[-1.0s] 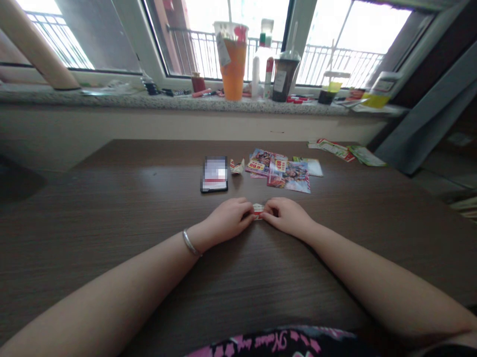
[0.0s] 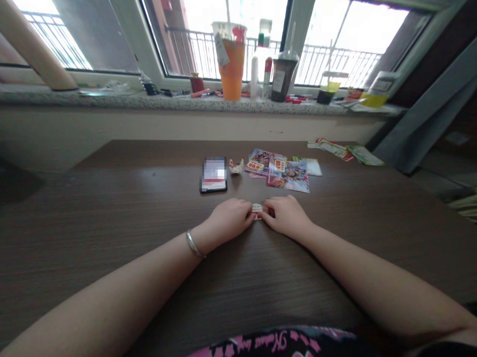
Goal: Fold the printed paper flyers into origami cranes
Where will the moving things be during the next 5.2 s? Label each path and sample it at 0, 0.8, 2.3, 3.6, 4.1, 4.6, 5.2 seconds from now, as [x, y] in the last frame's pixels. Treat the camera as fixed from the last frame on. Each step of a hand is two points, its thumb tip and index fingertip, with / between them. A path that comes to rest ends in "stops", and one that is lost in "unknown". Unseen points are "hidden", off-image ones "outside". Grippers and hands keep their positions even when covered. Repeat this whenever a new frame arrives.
left hand: [255, 215]/[247, 219] [252, 214]/[248, 215] [246, 221]/[250, 221] [248, 222]/[255, 220] [250, 216]/[254, 216] [253, 219]/[256, 212] [252, 217]/[252, 217]
right hand: [262, 213]/[267, 217] [265, 213]/[267, 214] [265, 219]/[266, 221] [269, 212]/[259, 208] [269, 213]/[260, 211] [261, 219]/[259, 216] [261, 219]/[263, 220]

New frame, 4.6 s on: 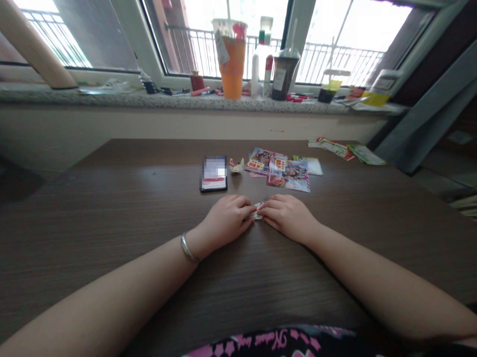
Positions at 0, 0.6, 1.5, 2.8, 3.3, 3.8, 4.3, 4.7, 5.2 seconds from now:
left hand: [254, 218]/[257, 211] [253, 216]/[253, 216] [256, 218]/[251, 220] [255, 215]/[247, 217] [253, 219]/[256, 220] [250, 219]/[257, 221] [247, 221]/[248, 224] [242, 221]/[243, 226] [242, 222]/[243, 228]
right hand: [263, 219]/[260, 216] [262, 219]/[264, 220] [258, 219]/[263, 220] [261, 215]/[269, 218] [263, 214]/[267, 214] [265, 219]/[264, 221] [266, 218]/[268, 222] stops

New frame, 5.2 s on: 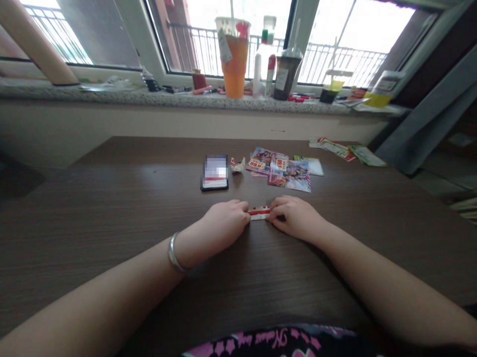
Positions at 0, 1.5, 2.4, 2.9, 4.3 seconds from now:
left hand: [243, 221]/[244, 226] [256, 220]/[257, 215] [256, 215]/[255, 213] [255, 215]/[255, 211] [254, 215]/[252, 217]
right hand: [270, 219]/[269, 223] [263, 216]/[262, 215] [263, 207]/[262, 210] [263, 207]/[263, 208] [265, 216]/[267, 216]

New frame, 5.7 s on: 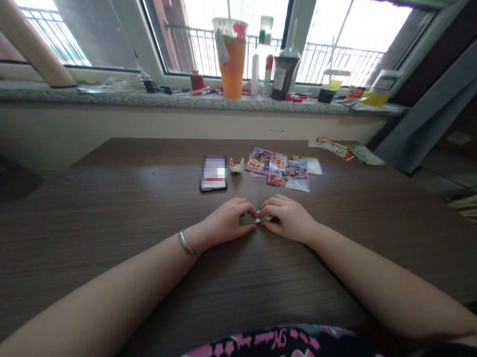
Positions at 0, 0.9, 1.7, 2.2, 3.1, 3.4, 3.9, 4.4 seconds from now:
right hand: [263, 222]/[261, 220] [261, 215]/[263, 215] [262, 217]/[263, 217] [261, 220]/[263, 221] [265, 211]/[265, 212] [265, 214]/[263, 213] [262, 217]/[262, 213] [263, 219]/[260, 208]

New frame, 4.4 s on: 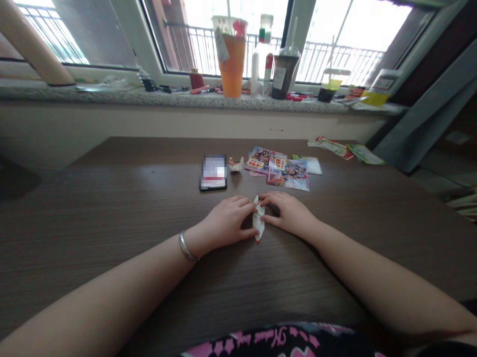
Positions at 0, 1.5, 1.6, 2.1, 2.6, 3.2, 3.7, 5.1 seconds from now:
left hand: [258, 231]/[259, 215] [253, 219]/[257, 214] [253, 219]/[257, 214] [254, 224]/[256, 216] [254, 219]/[252, 216] [254, 216]/[253, 215] stops
right hand: [263, 218]/[260, 207] [264, 219]/[262, 217] [264, 218]/[262, 217] [264, 216]/[263, 217] [264, 218]/[262, 218] [262, 216]/[260, 216] [261, 215]/[264, 219] [259, 207]/[262, 207]

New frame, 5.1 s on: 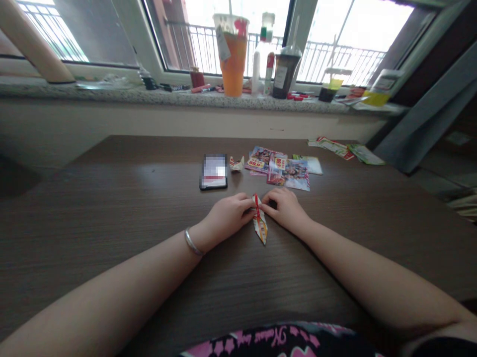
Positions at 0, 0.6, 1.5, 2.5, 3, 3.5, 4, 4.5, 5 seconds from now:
red and white folded paper flyer: [259, 219] [259, 220] [258, 219] [259, 215] [257, 210] [259, 209] [258, 210] [258, 214] [256, 223]
right hand: [260, 206]/[263, 206] [259, 207]/[264, 206] [258, 210]/[262, 208] [258, 211]/[259, 209] [258, 211]/[258, 209] [259, 210]/[261, 209] [264, 211]/[265, 212] [263, 212]/[259, 216] [264, 215]/[257, 215]

